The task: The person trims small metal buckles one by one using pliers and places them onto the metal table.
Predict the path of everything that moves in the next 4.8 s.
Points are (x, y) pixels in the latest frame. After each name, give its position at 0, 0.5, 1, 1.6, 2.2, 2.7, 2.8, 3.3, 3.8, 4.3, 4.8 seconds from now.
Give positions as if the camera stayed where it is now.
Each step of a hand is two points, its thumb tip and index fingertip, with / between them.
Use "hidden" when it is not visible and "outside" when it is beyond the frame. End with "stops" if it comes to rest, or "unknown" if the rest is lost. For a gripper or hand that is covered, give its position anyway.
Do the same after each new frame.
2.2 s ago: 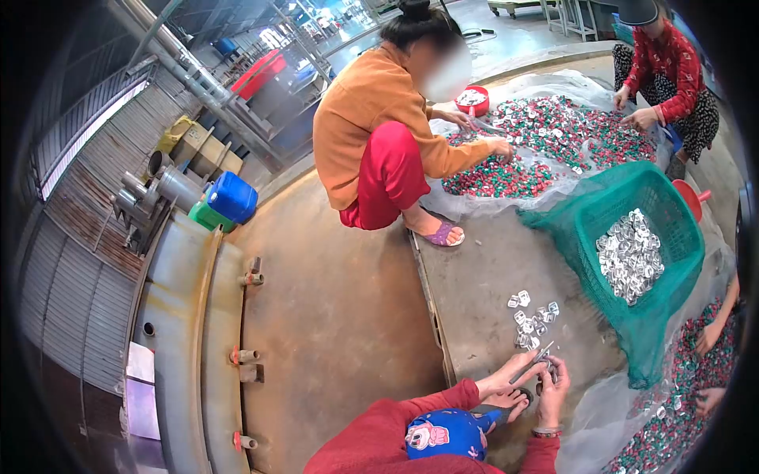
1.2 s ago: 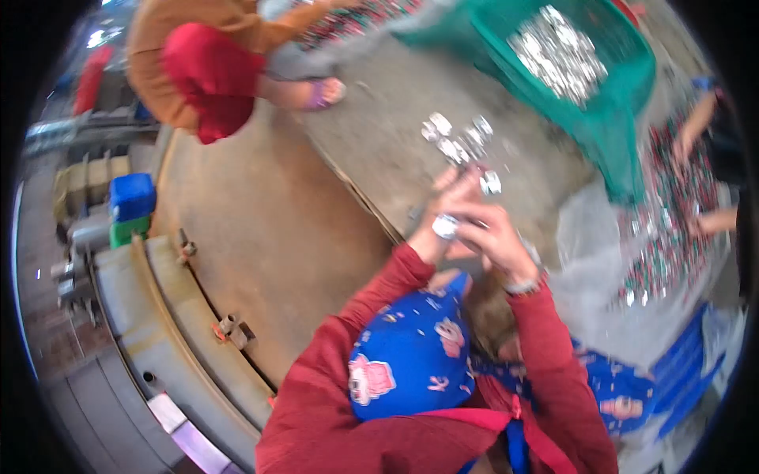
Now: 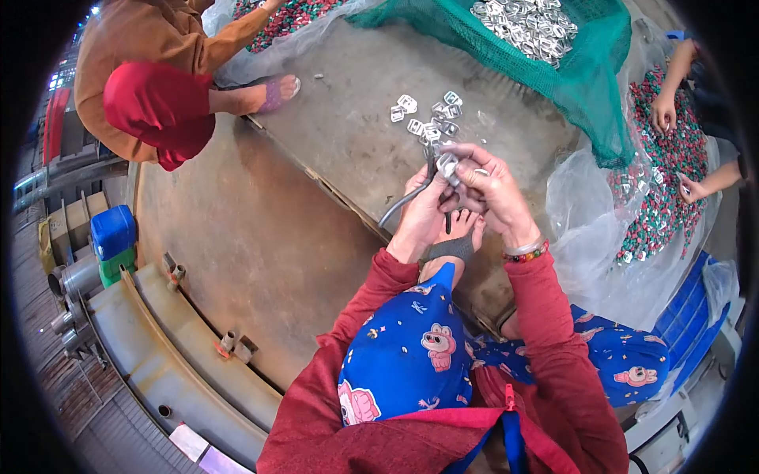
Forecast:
dark-handled pliers: (425, 181) (425, 177) (439, 188) (443, 228) (449, 227) (460, 224) (461, 224) (430, 197) (417, 198) (409, 195) (420, 180)
small silver metal buckle: (447, 165) (449, 161) (477, 150) (453, 192) (450, 191) (451, 189) (451, 189) (452, 188) (444, 187) (446, 171) (451, 182)
left hand: (445, 166)/(452, 163) (446, 169)/(447, 161) (455, 168)/(455, 163) (443, 211)/(433, 207) (445, 218)/(435, 204) (447, 210)/(442, 203) (447, 207)/(441, 204) (441, 189)/(451, 194) (435, 188)/(437, 188) (423, 180)/(423, 184) (441, 173)/(444, 183)
right hand: (457, 166)/(443, 150) (458, 163)/(442, 149) (482, 158)/(479, 138) (458, 199)/(454, 184) (459, 198)/(453, 186) (455, 204)/(448, 190) (454, 203)/(446, 188) (460, 193)/(448, 176) (450, 186)/(436, 173) (448, 177)/(444, 159) (463, 192)/(450, 152)

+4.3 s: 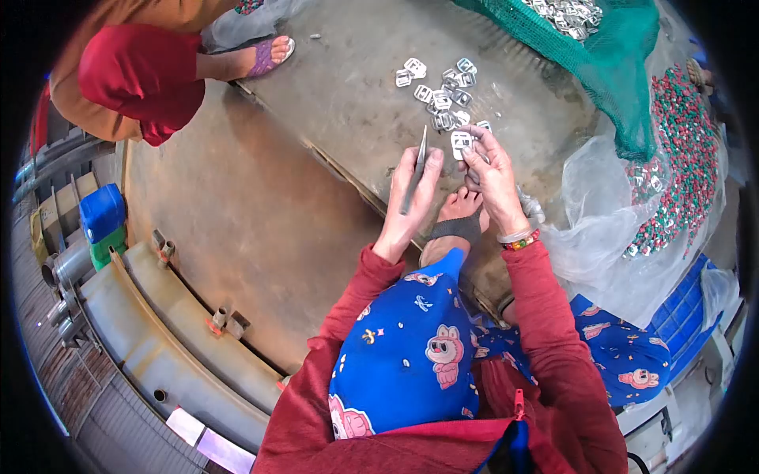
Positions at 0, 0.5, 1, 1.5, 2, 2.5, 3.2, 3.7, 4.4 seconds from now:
dark-handled pliers: (417, 169) (431, 153) (445, 158) (461, 211) (456, 194) (460, 200) (463, 204) (469, 207) (448, 195)
small silver metal buckle: (461, 145) (468, 158) (482, 150) (486, 161) (490, 171) (479, 171) (481, 173) (480, 174) (457, 175)
left hand: (436, 153)/(434, 157) (457, 147)/(458, 157) (467, 146)/(460, 135) (466, 179)/(453, 178) (473, 185)/(459, 190) (464, 180)/(448, 185) (466, 190)/(450, 194) (463, 191)/(450, 192) (450, 192)/(432, 195)
right hand: (464, 152)/(460, 130) (479, 170)/(469, 124) (484, 149)/(470, 139) (492, 152)/(479, 154) (488, 153)/(481, 169) (481, 158)/(475, 167) (485, 161)/(476, 167) (480, 166)/(473, 172) (461, 166)/(459, 173)

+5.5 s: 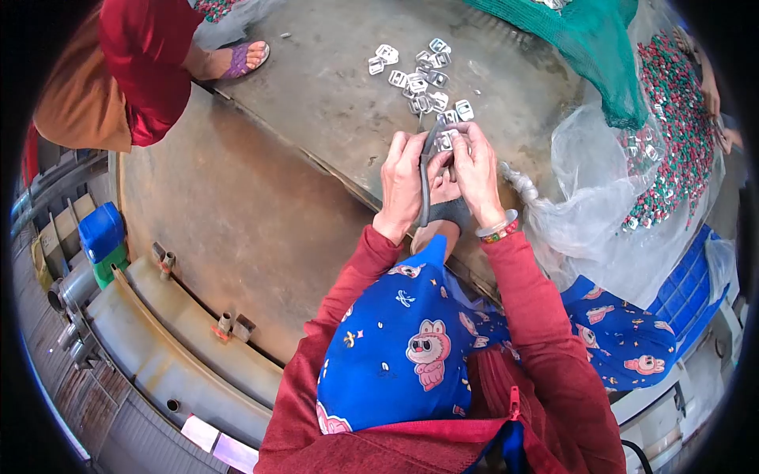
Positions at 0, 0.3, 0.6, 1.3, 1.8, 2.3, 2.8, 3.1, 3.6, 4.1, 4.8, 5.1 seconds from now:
dark-handled pliers: (426, 160) (421, 159) (438, 169) (422, 165) (435, 173) (426, 161) (426, 177) (409, 158) (423, 177) (426, 176) (431, 165) (428, 170)
small silver metal buckle: (447, 140) (441, 155) (451, 143) (445, 143) (454, 153) (442, 170) (438, 154) (430, 167) (435, 153) (433, 146) (446, 146) (447, 155)
left hand: (440, 153)/(432, 137) (430, 151)/(426, 146) (450, 164)/(447, 156) (430, 154)/(427, 142) (447, 168)/(441, 153) (431, 162)/(425, 148) (431, 168)/(428, 159) (421, 162)/(415, 159) (429, 167)/(427, 156) (427, 157)/(419, 152) (439, 156)/(432, 142) (441, 167)/(430, 152)
right hand: (456, 133)/(450, 132) (450, 144)/(446, 143) (457, 139)/(454, 138) (445, 149)/(447, 143) (462, 150)/(456, 146) (450, 166)/(443, 166) (444, 155)/(437, 155) (438, 161)/(432, 161) (445, 150)/(437, 149) (442, 146)/(434, 145) (451, 146)/(449, 139) (448, 158)/(443, 156)

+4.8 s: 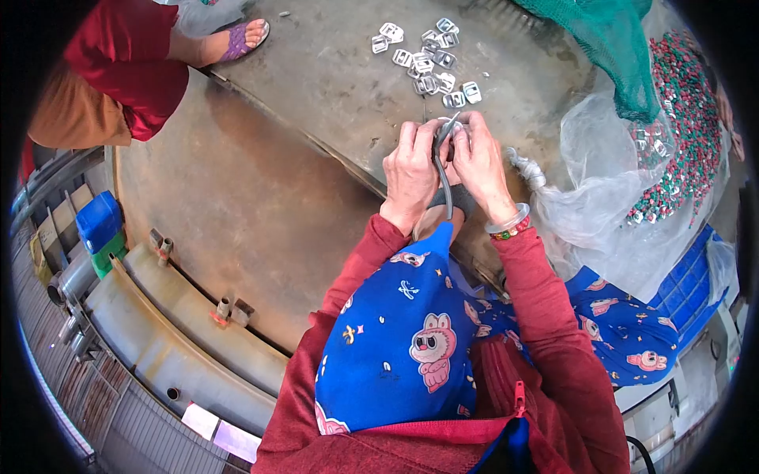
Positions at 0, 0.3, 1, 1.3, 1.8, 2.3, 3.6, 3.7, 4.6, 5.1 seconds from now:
dark-handled pliers: (438, 148) (434, 153) (399, 130) (412, 144) (413, 148) (419, 141) (428, 164) (430, 163) (367, 147) (414, 136)
small silver metal buckle: (453, 128) (453, 137) (441, 128) (441, 123) (446, 135) (443, 126) (426, 126) (426, 125) (492, 36) hidden
left hand: (446, 138)/(439, 123) (448, 151)/(437, 134) (414, 122)/(405, 116) (429, 132)/(419, 135) (431, 142)/(432, 147) (437, 135)/(427, 120) (419, 145)/(407, 147) (420, 144)/(409, 146) (371, 137)/(361, 145) (419, 130)/(412, 125)
right hand: (459, 129)/(457, 121) (454, 141)/(449, 139) (450, 131)/(444, 127) (447, 127)/(450, 112) (448, 143)/(452, 127) (451, 129)/(445, 119) (434, 135)/(433, 115) (433, 134)/(430, 114) (516, 39)/(506, 30) (489, 86)/(476, 71)

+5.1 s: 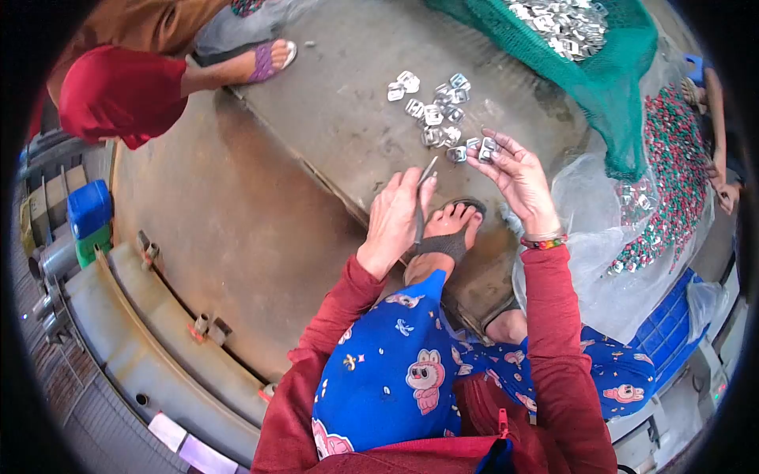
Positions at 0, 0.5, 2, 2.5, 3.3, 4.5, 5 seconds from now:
dark-handled pliers: (421, 190) (418, 226) (432, 213) (386, 207) (423, 221) (403, 204) (428, 224)
small silver metal buckle: (487, 149) (433, 183) (425, 190) (420, 193) (421, 188) (425, 181) (437, 181)
left hand: (426, 184)/(420, 179) (419, 205)/(409, 198) (419, 207)/(413, 208) (397, 192)/(386, 209) (417, 206)/(406, 207) (420, 192)/(404, 189) (427, 202)/(414, 203)
right hand: (495, 150)/(484, 133) (441, 178)/(442, 173) (429, 190)/(427, 183) (429, 189)/(422, 183) (426, 191)/(425, 184) (427, 185)/(424, 179) (439, 185)/(430, 171)

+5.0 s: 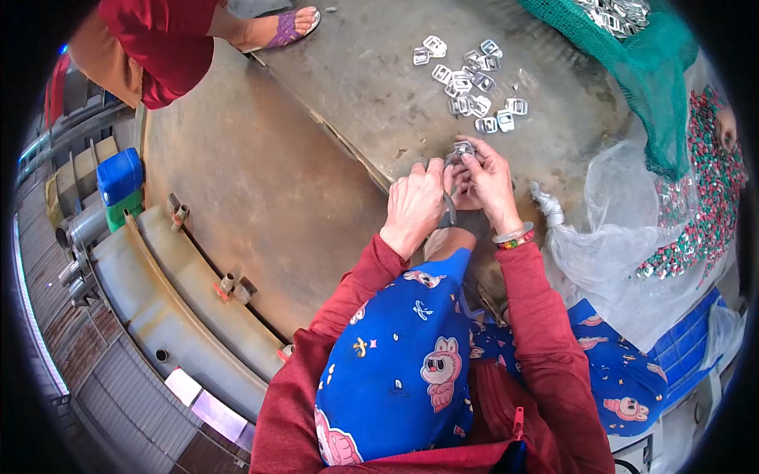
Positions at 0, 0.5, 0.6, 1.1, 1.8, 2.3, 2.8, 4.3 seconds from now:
dark-handled pliers: (448, 196) (459, 201) (460, 203) (428, 194) (448, 180) (451, 207) (429, 199) (464, 214)
small silver metal buckle: (463, 150) (463, 158) (466, 164) (449, 166) (485, 136) (466, 162) (442, 156) (489, 171)
left hand: (448, 172)/(436, 172) (455, 179)/(439, 182) (456, 180)/(440, 183) (436, 188)/(427, 193) (458, 170)/(447, 170) (458, 180)/(443, 178) (437, 178)/(423, 187) (467, 192)/(457, 182)
right hand: (464, 155)/(456, 140) (470, 158)/(463, 158) (472, 160)/(464, 159) (451, 163)/(447, 165) (489, 149)/(485, 133) (475, 158)/(463, 152) (451, 143)/(440, 141) (492, 155)/(480, 155)

